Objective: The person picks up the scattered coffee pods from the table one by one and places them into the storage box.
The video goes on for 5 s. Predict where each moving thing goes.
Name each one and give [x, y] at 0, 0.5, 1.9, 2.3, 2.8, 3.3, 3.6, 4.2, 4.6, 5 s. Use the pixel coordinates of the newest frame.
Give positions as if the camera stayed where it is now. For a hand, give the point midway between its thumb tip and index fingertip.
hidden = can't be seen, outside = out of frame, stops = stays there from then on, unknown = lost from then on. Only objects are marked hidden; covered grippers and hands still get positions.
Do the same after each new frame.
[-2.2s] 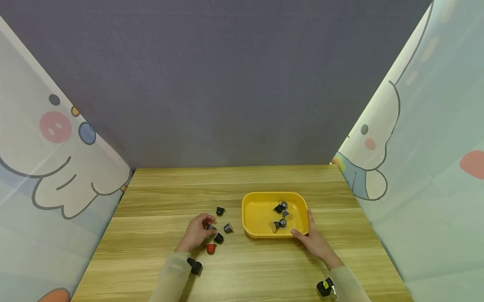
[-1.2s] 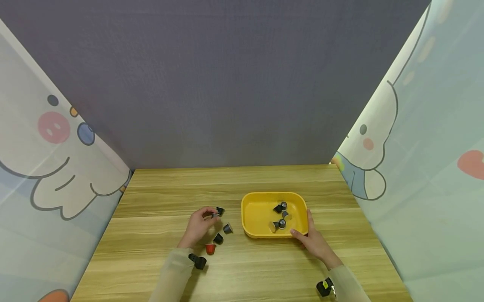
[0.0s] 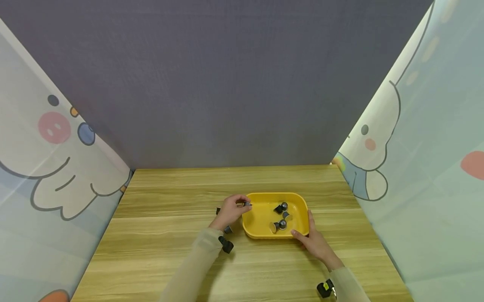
gray coffee pod: [247, 204] [258, 203] [266, 216] stops
left hand: [250, 208] [262, 207] [270, 207] [256, 205] [240, 207] [239, 211] [238, 216] [238, 216] [239, 219] [238, 221]

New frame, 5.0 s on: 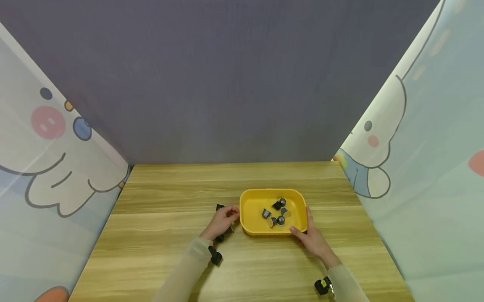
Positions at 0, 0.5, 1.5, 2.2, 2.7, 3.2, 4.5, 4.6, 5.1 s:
gray coffee pod: [229, 230] [229, 230] [229, 227] [229, 225] [229, 224] [230, 218] [260, 198] [264, 197] [281, 199]
left hand: [238, 218] [238, 219] [233, 232] [232, 232] [232, 231] [232, 221] [264, 201] [268, 200] [286, 203]

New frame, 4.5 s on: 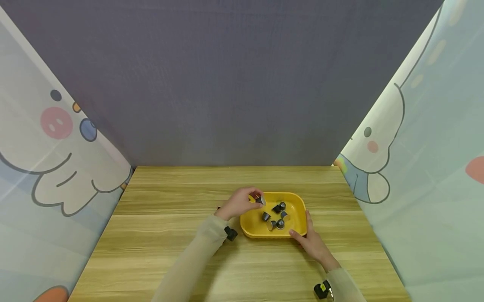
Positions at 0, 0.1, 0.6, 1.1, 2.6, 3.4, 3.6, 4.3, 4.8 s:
gray coffee pod: [260, 200] [264, 200] [281, 202] [292, 217] [291, 230] stops
left hand: [264, 204] [268, 203] [286, 206] [297, 223] [266, 199] [220, 207] [221, 211] [223, 222] [222, 217]

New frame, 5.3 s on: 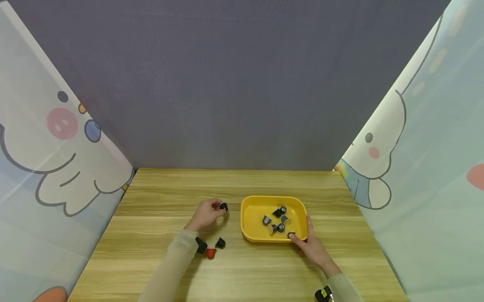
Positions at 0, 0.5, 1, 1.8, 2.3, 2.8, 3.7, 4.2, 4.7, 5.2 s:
black coffee pod: [224, 207] [233, 198] [250, 193] [273, 193] [279, 200] [281, 204] [280, 214] stops
left hand: [223, 213] [233, 203] [252, 197] [275, 197] [281, 204] [283, 208] [282, 205] [277, 196] [259, 199] [226, 206]

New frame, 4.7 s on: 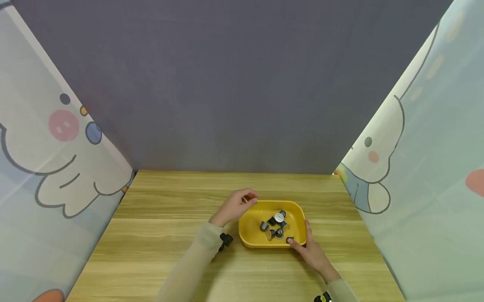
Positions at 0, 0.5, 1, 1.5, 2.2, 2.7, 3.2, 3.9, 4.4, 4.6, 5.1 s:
red coffee pod: [210, 256] [210, 256] [210, 256] [210, 254] [203, 248] [200, 243] [204, 232] [215, 218] [232, 205] [242, 201] [267, 202]
left hand: [258, 203] [225, 209] [210, 234] [214, 255] [207, 251] [203, 246] [207, 236] [219, 221] [239, 209] [249, 205] [275, 209]

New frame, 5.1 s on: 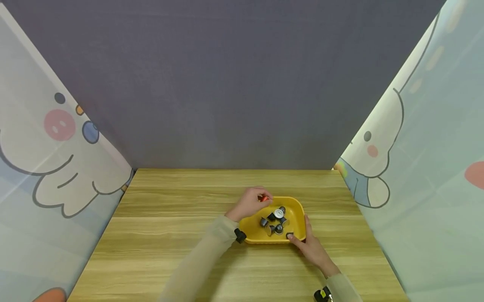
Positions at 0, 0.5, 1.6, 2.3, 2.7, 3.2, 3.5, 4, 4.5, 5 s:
red coffee pod: [265, 199] [285, 208] [296, 227] [290, 228] stops
left hand: [274, 205] [293, 218] [299, 238] [301, 228] [290, 221] [265, 214] [248, 215] [235, 225] [231, 231] [223, 240]

